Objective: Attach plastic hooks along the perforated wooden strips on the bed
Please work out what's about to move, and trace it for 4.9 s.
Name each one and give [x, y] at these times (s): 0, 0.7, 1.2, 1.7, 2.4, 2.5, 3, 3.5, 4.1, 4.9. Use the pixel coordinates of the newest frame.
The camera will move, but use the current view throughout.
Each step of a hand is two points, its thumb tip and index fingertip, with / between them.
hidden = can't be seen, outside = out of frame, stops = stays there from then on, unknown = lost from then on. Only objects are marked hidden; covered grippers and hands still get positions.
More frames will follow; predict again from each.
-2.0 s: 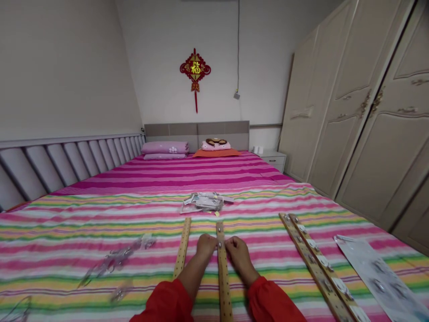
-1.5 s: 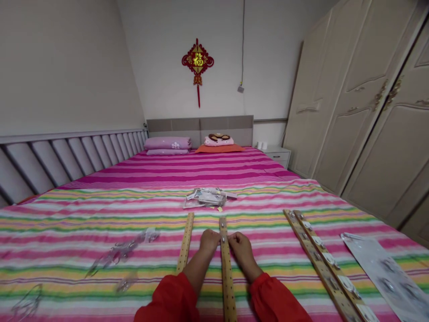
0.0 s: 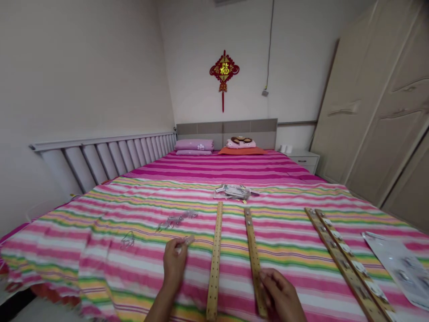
clear adhesive hook: [187, 241] [238, 270] [244, 272] [254, 263] [253, 235] stops
left hand: [186, 242]/[184, 243] [223, 274]/[232, 272] [233, 281]/[241, 277] [243, 262]/[244, 260] [252, 236]/[249, 238] [252, 236]/[249, 238] [251, 234]/[246, 236] [250, 233]/[246, 236] [251, 235]/[245, 236] [161, 230]/[158, 230]
right hand: [260, 270]/[259, 279] [255, 262]/[246, 277] [248, 274]/[248, 289] [259, 261]/[262, 274] [257, 229]/[261, 239] [257, 229]/[261, 238] [254, 230]/[256, 236] [253, 228]/[256, 236] [253, 229]/[257, 237] [264, 242]/[264, 248]

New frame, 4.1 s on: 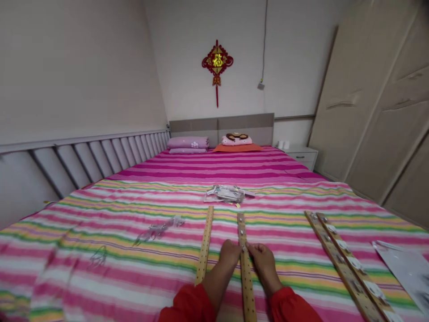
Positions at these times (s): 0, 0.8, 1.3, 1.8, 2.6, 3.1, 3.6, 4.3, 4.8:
clear adhesive hook: hidden [135, 243] [128, 243] [167, 267] [247, 310] [249, 280] [246, 269] stops
left hand: [244, 246]/[237, 248] [136, 245]/[133, 245] [125, 246]/[125, 248] [160, 275]/[156, 274] outside [250, 283]/[244, 281] [244, 268]/[241, 268] stops
right hand: [245, 240]/[250, 250] [257, 261]/[257, 266] [259, 259]/[258, 268] [262, 269]/[261, 276] [253, 317]/outside [253, 283]/[252, 284] [249, 264]/[250, 267] [249, 262]/[249, 265] [248, 263]/[252, 264]

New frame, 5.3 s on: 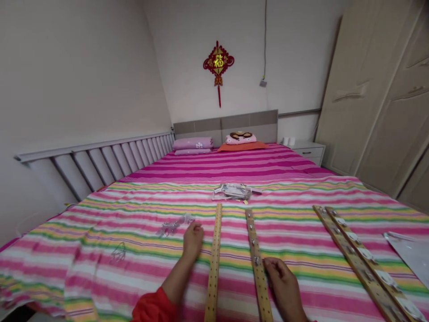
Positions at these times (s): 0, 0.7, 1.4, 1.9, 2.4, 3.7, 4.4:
clear adhesive hook: hidden hidden hidden hidden [179, 229] [219, 262] [255, 316]
right hand: [265, 259]/[264, 262] [263, 259]/[263, 263] [264, 259]/[263, 264] [263, 260]/[262, 264] [263, 259]/[263, 265] [265, 277]/[264, 282] outside/[272, 306]

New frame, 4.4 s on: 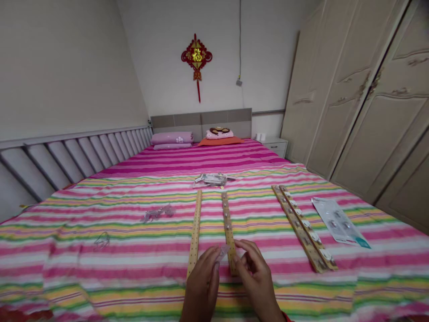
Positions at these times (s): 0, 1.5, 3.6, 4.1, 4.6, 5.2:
clear adhesive hook: [223, 253] [235, 270] [230, 244] stops
left hand: [216, 267]/[222, 251] [228, 265]/[234, 256] [227, 241]/[228, 238] [169, 213]/[170, 217] [165, 214]/[166, 221] [165, 219]/[168, 223]
right hand: [235, 255]/[233, 245] [240, 263]/[243, 273] [233, 238]/[237, 242] unknown

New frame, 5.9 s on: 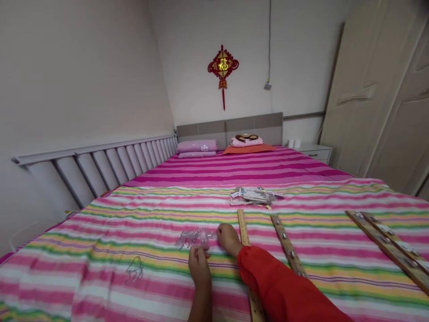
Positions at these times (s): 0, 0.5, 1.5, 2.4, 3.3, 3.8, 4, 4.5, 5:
clear adhesive hook: [202, 244] [197, 244] outside outside outside outside outside outside outside
left hand: [200, 247]/[204, 251] [200, 246]/[201, 250] outside unknown
right hand: [221, 231]/[217, 234] [230, 246]/[224, 246] outside outside outside outside outside outside outside

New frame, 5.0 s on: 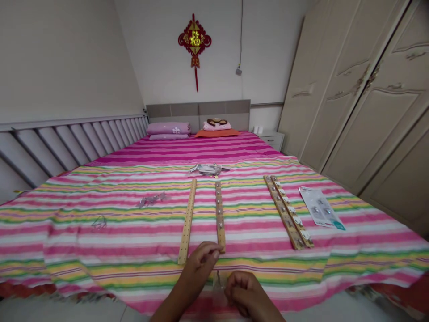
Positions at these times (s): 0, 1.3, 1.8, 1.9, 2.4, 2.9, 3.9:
clear adhesive hook: [221, 282] [223, 257] [222, 247] stops
left hand: [217, 253]/[224, 249] [221, 258]/[219, 260] [216, 243]/[215, 244] [216, 242]/[216, 243] [215, 240]/[219, 235] [219, 237]/[222, 234] [219, 237]/[221, 235]
right hand: [228, 291]/[229, 294] [227, 253]/[228, 262] [224, 236]/[228, 244] [224, 235]/[227, 242] [224, 234]/[227, 241] [223, 234]/[227, 242] [221, 241]/[224, 252]

